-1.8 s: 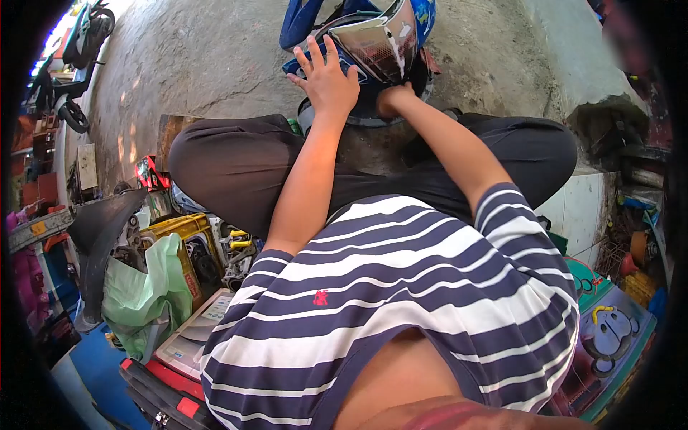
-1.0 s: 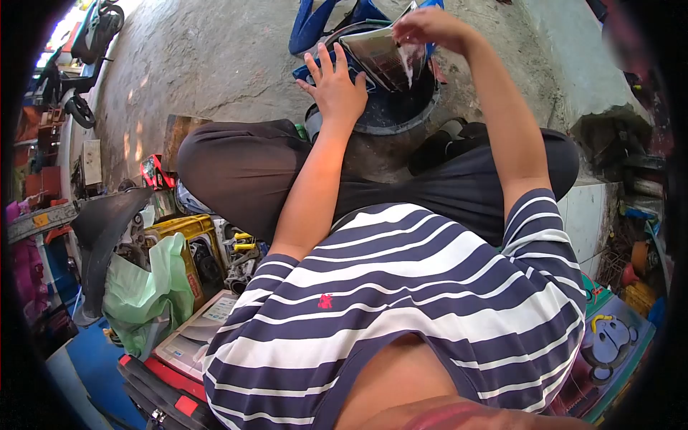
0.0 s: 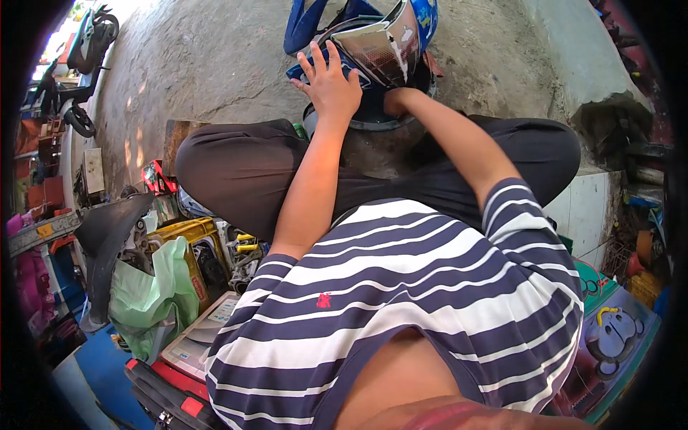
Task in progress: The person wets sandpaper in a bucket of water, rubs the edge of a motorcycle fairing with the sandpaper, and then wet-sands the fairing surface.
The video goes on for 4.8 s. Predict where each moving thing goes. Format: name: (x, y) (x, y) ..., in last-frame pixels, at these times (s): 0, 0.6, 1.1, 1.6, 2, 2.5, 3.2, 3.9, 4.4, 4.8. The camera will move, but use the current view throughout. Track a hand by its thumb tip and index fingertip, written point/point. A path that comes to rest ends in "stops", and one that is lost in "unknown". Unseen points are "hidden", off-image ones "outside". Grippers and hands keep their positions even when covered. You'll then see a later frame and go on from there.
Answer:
right hand: (391, 116)/(391, 110) (378, 97)/(383, 105) (405, 9)/(399, 9) (386, 110)/(391, 104) (374, 108)/(380, 116) outside (395, 115)/(401, 111) (378, 77)/(384, 86) (397, 9)/outside (392, 57)/(392, 24)

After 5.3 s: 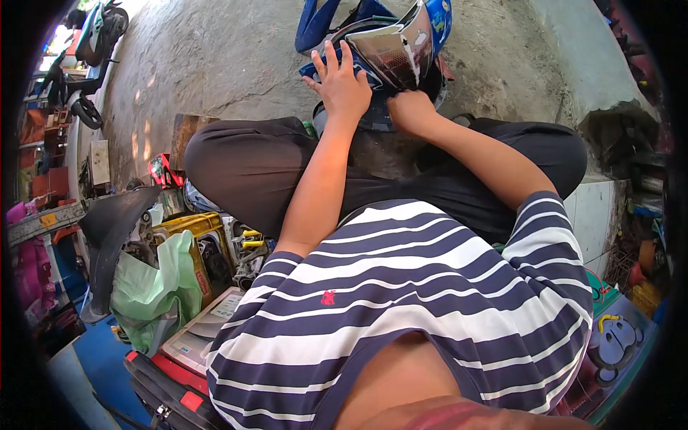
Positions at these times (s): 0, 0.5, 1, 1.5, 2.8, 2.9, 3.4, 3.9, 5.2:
red and white sandpaper piece: (446, 70) (446, 70) (446, 70) (446, 70) (446, 70) (446, 70) (446, 70) (446, 70) (424, 39)
right hand: (396, 116)/(400, 110) (383, 120)/(389, 120) (393, 42)/(398, 57) (400, 62)/(398, 38) (413, 14)/(410, 9) (405, 32)/(407, 10) (420, 35)/(408, 11) (452, 54)/(450, 50) (430, 52)/(432, 29)

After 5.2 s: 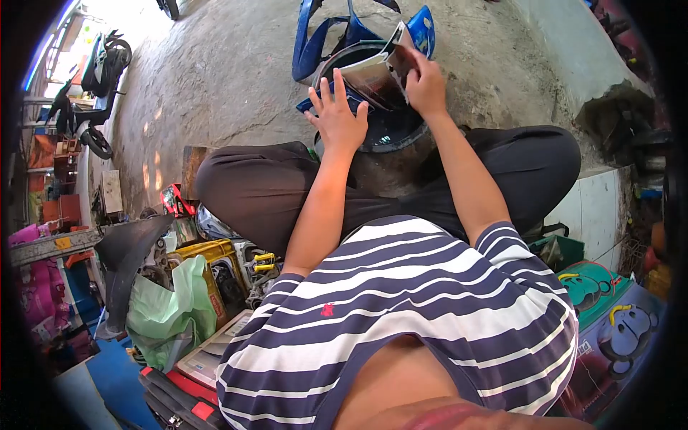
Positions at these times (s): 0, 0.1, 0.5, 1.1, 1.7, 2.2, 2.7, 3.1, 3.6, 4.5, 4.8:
red and white sandpaper piece: (407, 58) (398, 59) (400, 61) (396, 69) (382, 68) (381, 70) (373, 74) (386, 72) stops
left hand: (364, 104)/(334, 70) (363, 104)/(337, 69) (373, 106)/(367, 87) (373, 148)/(393, 113) (372, 130)/(377, 100) (374, 129)/(376, 107) (380, 126)/(374, 109) (365, 112)/(360, 104) (366, 104)/(362, 91) stops
right hand: (414, 71)/(412, 47) (404, 72)/(402, 54) (399, 71)/(401, 59) (391, 72)/(393, 65) (390, 75)/(386, 67) (392, 79)/(387, 71) (385, 78)/(378, 70) (393, 79)/(391, 72) stops

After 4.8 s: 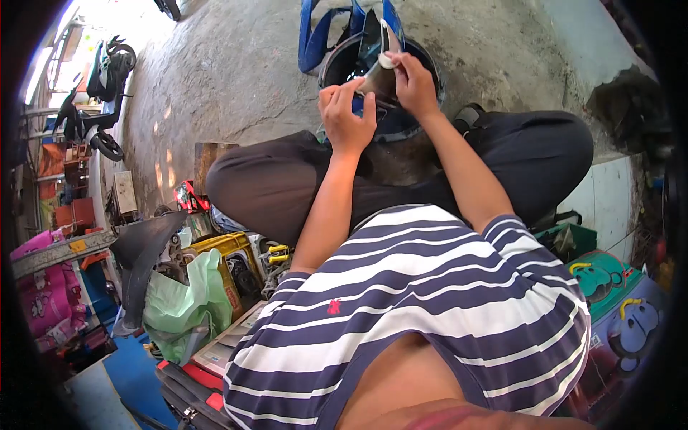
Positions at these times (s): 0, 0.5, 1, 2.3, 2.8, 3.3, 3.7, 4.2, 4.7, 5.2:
left hand: (370, 94)/(363, 80) (375, 99)/(368, 82) (373, 95)/(369, 80) (371, 96)/(367, 83) (370, 94)/(366, 83) (370, 95)/(366, 83) (374, 99)/(370, 88) (374, 97)/(370, 89) (376, 98)/(371, 90) (381, 101)/(376, 91)

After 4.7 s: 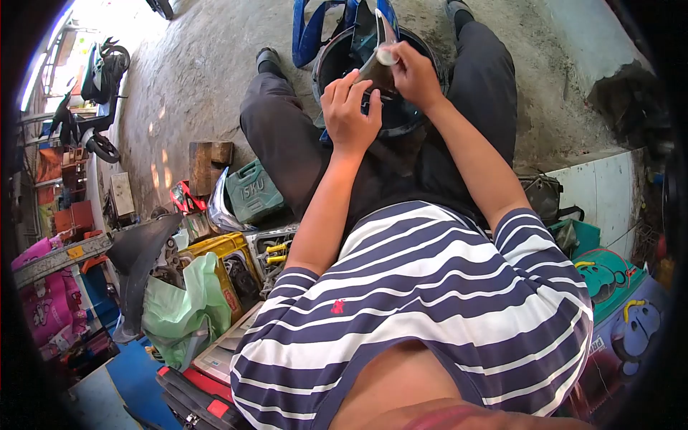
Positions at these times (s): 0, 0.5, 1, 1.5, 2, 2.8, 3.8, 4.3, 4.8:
red and white sandpaper piece: (386, 56) (384, 58) (380, 60) (382, 59) (396, 59) (388, 71) (393, 68) (389, 69) (396, 67)
left hand: (373, 93)/(367, 84) (378, 95)/(372, 85) (378, 95)/(371, 87) (377, 93)/(370, 86) (360, 87)/(356, 80) (355, 81)/(353, 75) (360, 84)/(355, 77) stops
right hand: (391, 62)/(388, 53) (390, 59)/(395, 58) (388, 57)/(391, 53) (391, 62)/(388, 54) (403, 64)/(396, 48) (395, 73)/(388, 60) (400, 72)/(391, 57) (399, 76)/(389, 58) (404, 71)/(395, 55)

